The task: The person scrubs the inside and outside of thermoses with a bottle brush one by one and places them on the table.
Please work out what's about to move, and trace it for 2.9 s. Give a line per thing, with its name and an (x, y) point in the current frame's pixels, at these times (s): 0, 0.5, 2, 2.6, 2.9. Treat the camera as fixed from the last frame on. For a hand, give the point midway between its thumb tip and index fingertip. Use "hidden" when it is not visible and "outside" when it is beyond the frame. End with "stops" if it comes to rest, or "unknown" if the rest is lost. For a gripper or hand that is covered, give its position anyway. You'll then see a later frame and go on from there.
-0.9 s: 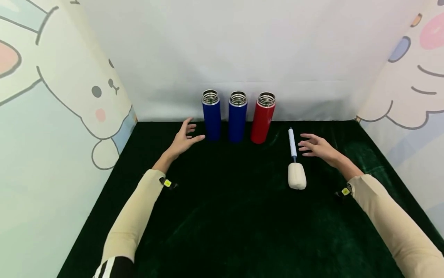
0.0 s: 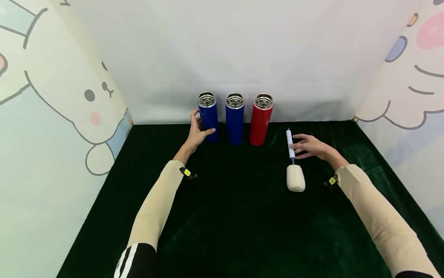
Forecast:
blue thermos: (209, 119) (209, 118) (215, 143) (218, 147) (221, 150)
sponge bottle brush with light blue handle: (293, 161) (292, 160) (296, 139) (291, 117) (289, 101)
left hand: (207, 118) (208, 117) (214, 144) (217, 147) (218, 150)
right hand: (294, 141) (293, 140) (304, 111) (311, 88) (310, 72)

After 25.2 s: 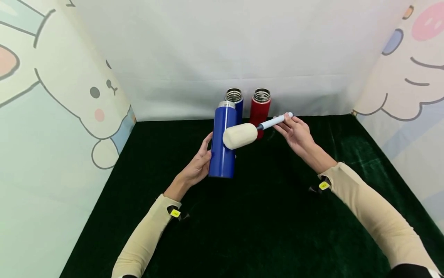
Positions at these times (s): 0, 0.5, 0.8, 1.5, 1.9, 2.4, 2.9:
blue thermos: (223, 141) (223, 147) (221, 145) (211, 138) (215, 139) (221, 143) hidden
sponge bottle brush with light blue handle: (261, 127) (256, 115) (253, 114) (260, 140) (265, 145) (256, 134) hidden
right hand: (289, 113) (287, 109) (285, 108) (286, 122) (289, 126) (282, 120) unknown

